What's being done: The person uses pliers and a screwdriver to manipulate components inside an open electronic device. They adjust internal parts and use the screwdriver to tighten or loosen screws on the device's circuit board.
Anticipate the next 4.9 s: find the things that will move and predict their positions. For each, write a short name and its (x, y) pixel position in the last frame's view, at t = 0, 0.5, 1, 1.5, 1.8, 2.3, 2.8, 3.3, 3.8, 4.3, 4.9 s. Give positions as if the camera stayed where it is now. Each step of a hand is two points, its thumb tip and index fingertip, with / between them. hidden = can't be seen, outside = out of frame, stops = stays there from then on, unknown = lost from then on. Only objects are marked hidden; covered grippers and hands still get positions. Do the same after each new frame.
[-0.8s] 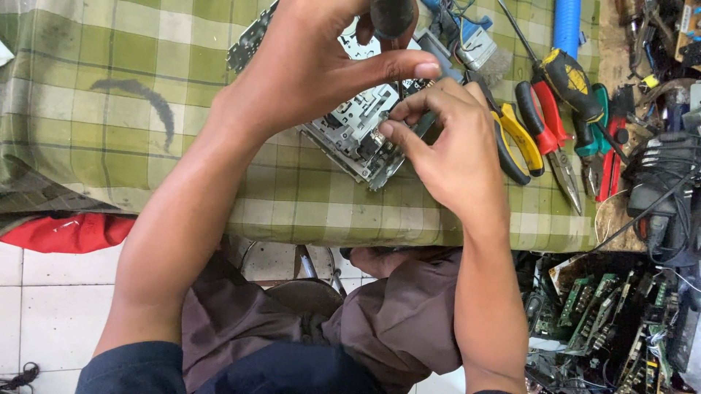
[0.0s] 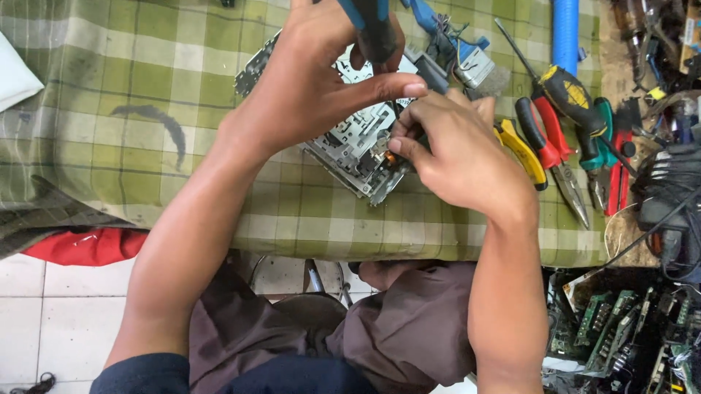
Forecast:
blue and black screwdriver: (375, 33) (375, 39) (375, 40) (386, 53) (393, 59) (390, 61) (394, 61) stops
left hand: (425, 86)/(385, 71) (423, 84)/(383, 73) (422, 85)/(382, 71) (425, 97)/(391, 83) (426, 110)/(394, 92) (423, 106)/(393, 91) (423, 111)/(390, 92) (422, 111)/(390, 94) (419, 109)/(389, 96) (421, 110)/(388, 96) (419, 109)/(394, 95)
right hand: (393, 140)/(405, 151) (396, 135)/(396, 142) (382, 146)/(394, 144) (393, 140)/(402, 143) (398, 137)/(405, 145) (397, 139)/(405, 144) (404, 134)/(412, 134) (411, 144)/(416, 136) (409, 141)/(411, 135) (411, 140)/(410, 135) (395, 150)/(401, 139)

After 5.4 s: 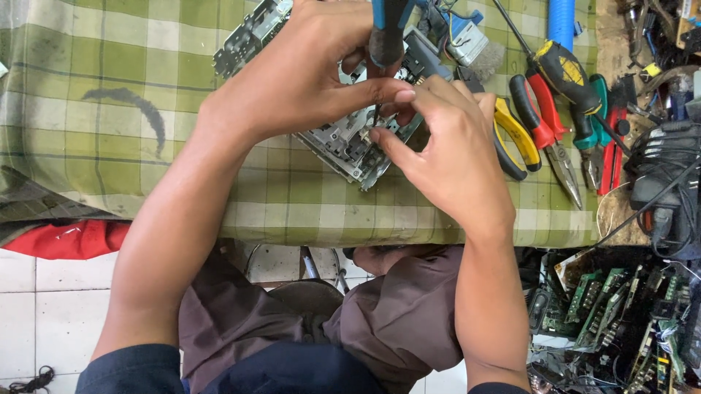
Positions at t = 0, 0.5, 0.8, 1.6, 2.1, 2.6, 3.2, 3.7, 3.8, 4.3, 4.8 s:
blue and black screwdriver: (387, 36) (386, 38) (387, 37) (387, 40) (387, 39) (396, 46) (418, 50) (414, 52) (414, 52) (425, 53) (425, 57)
left hand: (409, 86)/(380, 75) (411, 88)/(383, 76) (409, 88)/(379, 77) (411, 88)/(380, 78) (412, 91)/(375, 82) (417, 99)/(376, 82) (426, 113)/(384, 85) (426, 103)/(376, 82) (423, 101)/(374, 84) (428, 114)/(391, 86) (435, 116)/(395, 91)
right hand: (374, 135)/(389, 115) (369, 133)/(397, 117) (370, 132)/(393, 123) (373, 134)/(390, 127) (374, 134)/(390, 133) (392, 119)/(396, 118) (485, 71)/(487, 43) (386, 121)/(391, 120) (381, 121)/(389, 118) (645, 216)/outside (621, 248)/(662, 224)

